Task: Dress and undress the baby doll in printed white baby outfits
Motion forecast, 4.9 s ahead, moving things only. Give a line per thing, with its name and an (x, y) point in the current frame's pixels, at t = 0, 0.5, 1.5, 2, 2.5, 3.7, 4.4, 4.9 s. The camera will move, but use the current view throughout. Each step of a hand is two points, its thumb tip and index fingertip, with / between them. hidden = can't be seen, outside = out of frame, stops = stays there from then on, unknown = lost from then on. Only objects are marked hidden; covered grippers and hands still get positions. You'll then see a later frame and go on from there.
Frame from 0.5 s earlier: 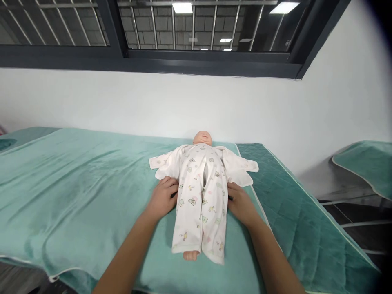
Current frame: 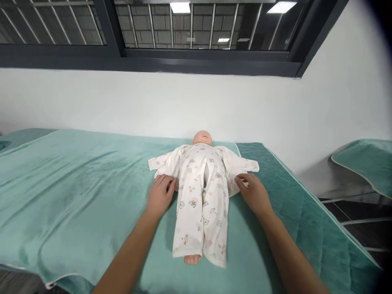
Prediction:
left hand: (174, 182)/(176, 185) (166, 178)/(164, 175) (164, 176)/(165, 180) (164, 180)/(162, 175) stops
right hand: (237, 179)/(236, 179) (245, 173)/(248, 176) (221, 159)/(215, 155) (223, 166)/(221, 157) (229, 193)/(223, 186) (246, 169)/(251, 164) (263, 167)/(265, 163) (258, 171)/(258, 165)

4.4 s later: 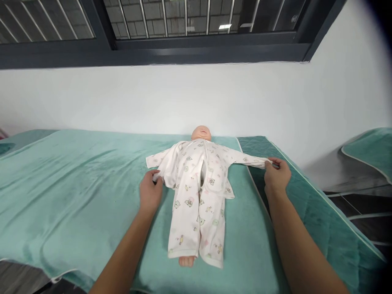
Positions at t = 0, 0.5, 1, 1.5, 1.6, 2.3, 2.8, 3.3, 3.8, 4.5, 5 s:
left hand: (160, 178)/(159, 172) (160, 178)/(160, 172) (159, 166)/(158, 163) (192, 178)/(201, 176) (177, 158)/(178, 156) (193, 133)/(193, 132) (199, 139)/(201, 140) (198, 138)/(199, 139) (200, 137)/(200, 137) (200, 140)/(199, 137) (197, 140)/(200, 146)
right hand: (265, 162)/(267, 158) (260, 167)/(260, 160) (252, 163)/(252, 158) (251, 162)/(250, 158) (244, 160)/(241, 155) (200, 143)/(205, 147) (204, 137)/(203, 141) (204, 138)/(201, 137) (202, 141)/(201, 138) (201, 144)/(202, 140) (205, 142)/(203, 142)

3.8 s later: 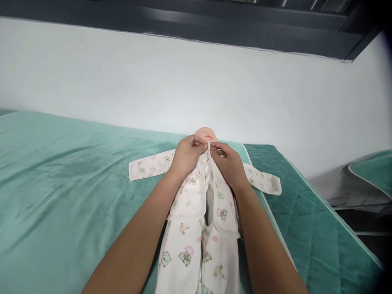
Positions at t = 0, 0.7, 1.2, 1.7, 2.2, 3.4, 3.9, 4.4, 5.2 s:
left hand: (208, 145)/(207, 144) (208, 149)/(206, 144) (204, 149)/(206, 157) (202, 151)/(204, 158) (206, 163)/(208, 165) (212, 165)/(212, 160) (210, 167)/(212, 160) (210, 163)/(213, 152) (207, 165)/(212, 152)
right hand: (211, 151)/(208, 146) (208, 155)/(209, 148) (214, 152)/(211, 153) (218, 161)/(215, 159) (214, 170)/(214, 170) (210, 173)/(213, 166) (211, 174)/(212, 162) (217, 169)/(215, 161) (212, 166)/(208, 155)

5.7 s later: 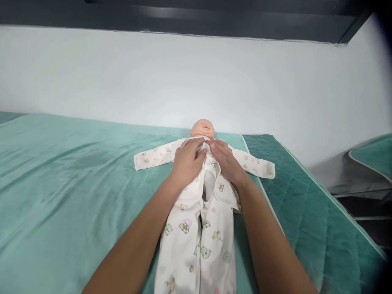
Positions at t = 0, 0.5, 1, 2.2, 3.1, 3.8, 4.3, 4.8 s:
left hand: (205, 150)/(209, 141) (193, 146)/(195, 147) (206, 170)/(203, 170) (209, 170)/(207, 170) (208, 173)/(204, 169) (205, 174)/(205, 170) (202, 174)/(205, 168) (201, 174)/(203, 168)
right hand: (212, 145)/(204, 143) (226, 150)/(225, 157) (210, 180)/(219, 174) (210, 162)/(212, 174) (211, 162)/(210, 172) (207, 172)/(207, 170) stops

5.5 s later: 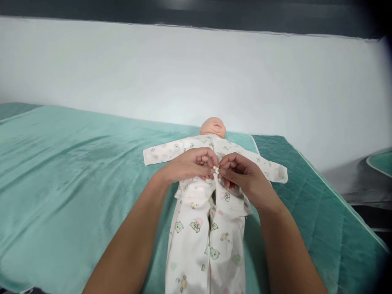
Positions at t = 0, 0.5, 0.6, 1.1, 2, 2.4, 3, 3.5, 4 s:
left hand: (216, 174)/(217, 168) (220, 170)/(217, 170) (220, 169)/(217, 169) (216, 168)/(216, 168) (195, 145)/(199, 144) (174, 150)/(179, 142) (151, 159)/(150, 149) (141, 155)/(138, 142) (144, 157)/(146, 151)
right hand: (220, 168)/(221, 167) (220, 168)/(221, 167) (220, 168)/(220, 168) (221, 169)/(220, 168) (220, 166)/(220, 150) (250, 159)/(252, 149) (277, 177)/(273, 172) (271, 176)/(287, 163) (272, 178)/(275, 169)

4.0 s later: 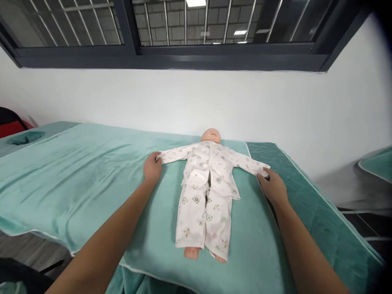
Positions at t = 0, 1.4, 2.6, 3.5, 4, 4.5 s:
right hand: (259, 173)/(262, 168) (263, 174)/(273, 167) (264, 175)/(273, 167) (203, 185)/(195, 188) (204, 203)/(193, 200) (221, 262)/(226, 242)

